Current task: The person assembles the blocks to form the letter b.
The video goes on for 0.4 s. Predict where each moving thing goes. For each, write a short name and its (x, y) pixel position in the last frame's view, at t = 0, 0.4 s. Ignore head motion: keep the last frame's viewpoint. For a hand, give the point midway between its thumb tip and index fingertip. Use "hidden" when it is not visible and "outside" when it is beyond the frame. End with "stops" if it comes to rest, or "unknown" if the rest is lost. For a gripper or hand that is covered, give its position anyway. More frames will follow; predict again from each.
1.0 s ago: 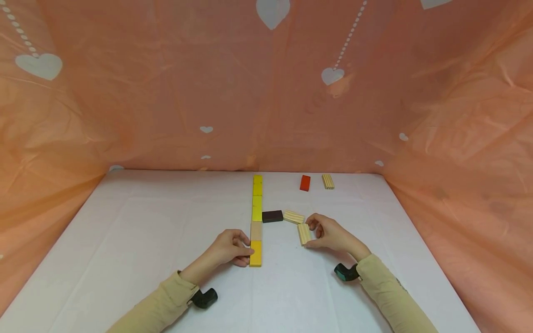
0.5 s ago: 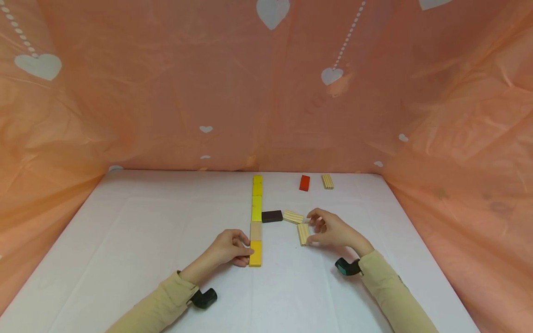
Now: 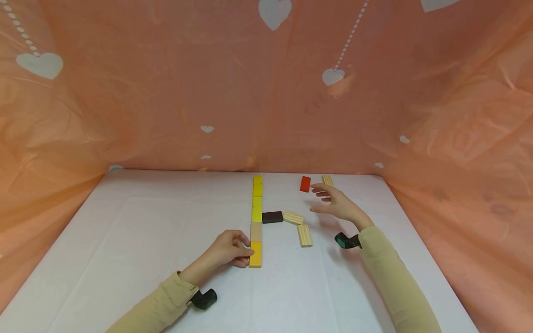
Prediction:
right hand: (308, 199) (306, 186)

